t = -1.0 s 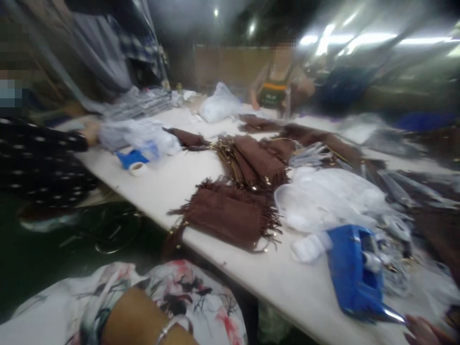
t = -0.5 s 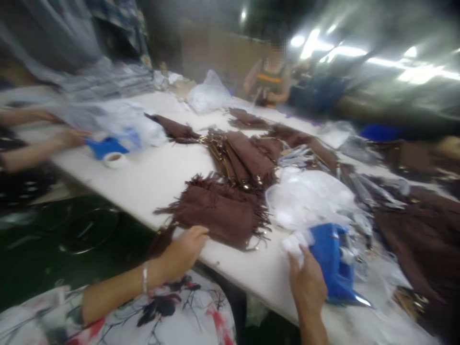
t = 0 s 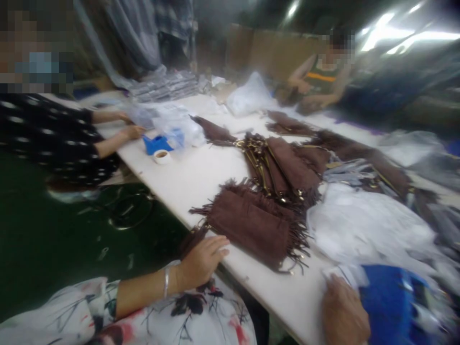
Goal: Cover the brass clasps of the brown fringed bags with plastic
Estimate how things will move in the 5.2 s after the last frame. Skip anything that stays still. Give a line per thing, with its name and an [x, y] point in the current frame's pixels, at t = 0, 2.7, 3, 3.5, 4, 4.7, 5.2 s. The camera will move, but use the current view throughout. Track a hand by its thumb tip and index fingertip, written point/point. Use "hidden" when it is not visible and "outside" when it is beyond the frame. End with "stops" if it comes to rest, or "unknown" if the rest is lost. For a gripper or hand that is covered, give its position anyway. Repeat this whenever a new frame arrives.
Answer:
small translucent plastic sheet: [344, 277] [331, 272] [331, 288] [328, 277] [318, 304] [246, 267] [216, 261]
left hand: [216, 257]/[228, 253] [226, 228]/[241, 219] [222, 224]/[238, 217] [221, 224]/[236, 216] [222, 225]/[235, 216] [251, 269]/[245, 266] [215, 254]/[213, 251]
right hand: [328, 283]/[328, 272] [337, 288]/[335, 294] [344, 307]/[341, 309] [349, 304]/[344, 294] [341, 324]/[332, 320] [263, 271]/[259, 270] [220, 246]/[222, 259]

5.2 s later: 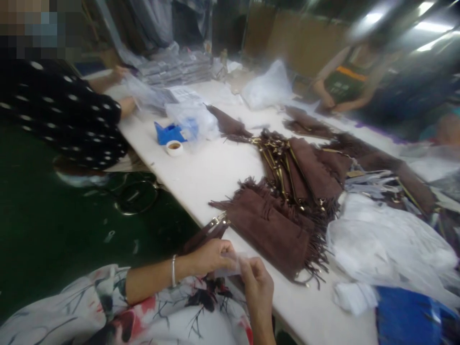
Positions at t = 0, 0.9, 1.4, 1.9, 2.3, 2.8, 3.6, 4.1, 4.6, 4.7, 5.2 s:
small translucent plastic sheet: [230, 267] [213, 259] hidden hidden hidden [215, 222] [197, 245] [195, 238] [199, 241] [200, 241] [205, 240]
left hand: [237, 266]/[232, 261] [220, 250]/[213, 254] [206, 193]/[204, 193] [202, 186]/[203, 192] [203, 192]/[203, 194] [210, 220]/[211, 223] [196, 243]/[193, 249] [193, 237]/[190, 242] [196, 240]/[193, 245] [197, 240]/[193, 245] [206, 239]/[203, 244]
right hand: [243, 259]/[243, 272] [265, 232]/[263, 248] [182, 162]/[182, 154] [171, 146]/[166, 143] [187, 159]/[190, 156] [227, 223]/[237, 209] [222, 226]/[225, 233] [216, 226]/[222, 237] [215, 228]/[220, 231] stops

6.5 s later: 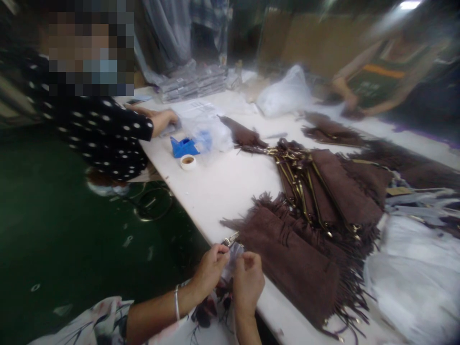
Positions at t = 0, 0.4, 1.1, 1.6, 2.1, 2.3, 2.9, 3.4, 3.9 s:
small translucent plastic sheet: [232, 259] [236, 247] [231, 268] [236, 263] [231, 269] [229, 273] [230, 278] [232, 273] [230, 280]
brown bag strap with brass clasp: [230, 259] [232, 259] [231, 267] [231, 270] [229, 274] [228, 276] [228, 280] stops
left hand: [229, 254]/[229, 252] [239, 249]/[236, 247] [232, 257]/[233, 259] [236, 254]/[233, 256] [237, 259]/[232, 261] [234, 257]/[232, 262] [234, 261]/[232, 262] [233, 262]/[232, 264] [232, 263]/[234, 269]
right hand: [242, 258]/[243, 258] [243, 252]/[246, 253] [239, 263]/[242, 263] [241, 265]/[245, 260] [239, 268]/[234, 266] [238, 268]/[236, 269] [241, 271]/[239, 270] [238, 269]/[235, 271] [239, 272]/[236, 267]

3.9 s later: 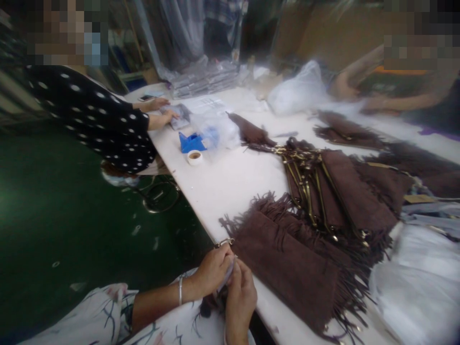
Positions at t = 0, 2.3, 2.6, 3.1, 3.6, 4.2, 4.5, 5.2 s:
right hand: [237, 266]/[235, 261] [286, 324]/[284, 309] [237, 266]/[232, 260] [239, 259]/[232, 255] [240, 257]/[233, 256] [241, 257]/[240, 252] [242, 257]/[240, 254] [239, 256]/[239, 250]

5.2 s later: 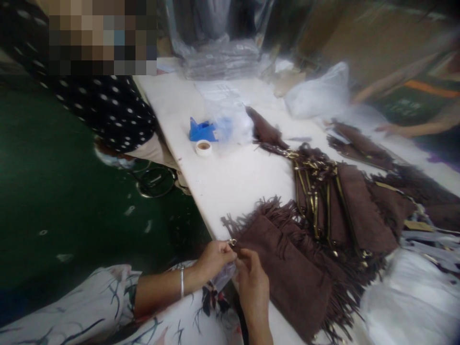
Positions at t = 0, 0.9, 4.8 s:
small translucent plastic sheet: [225, 275] [228, 278] [213, 289]
brown bag strap with brass clasp: [227, 271] [229, 274] [216, 285]
left hand: [236, 254]/[232, 259] [233, 258]/[231, 259] [226, 271]/[226, 273]
right hand: [242, 260]/[241, 253] [245, 264]/[241, 257] [262, 315]/[258, 303]

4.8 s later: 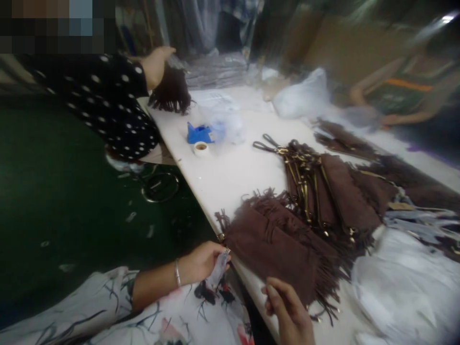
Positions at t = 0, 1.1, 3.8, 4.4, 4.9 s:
right hand: [262, 281]/[259, 276] [229, 248]/[225, 251] [228, 257]/[227, 260] [232, 261]/[231, 260] [230, 264]/[231, 259]

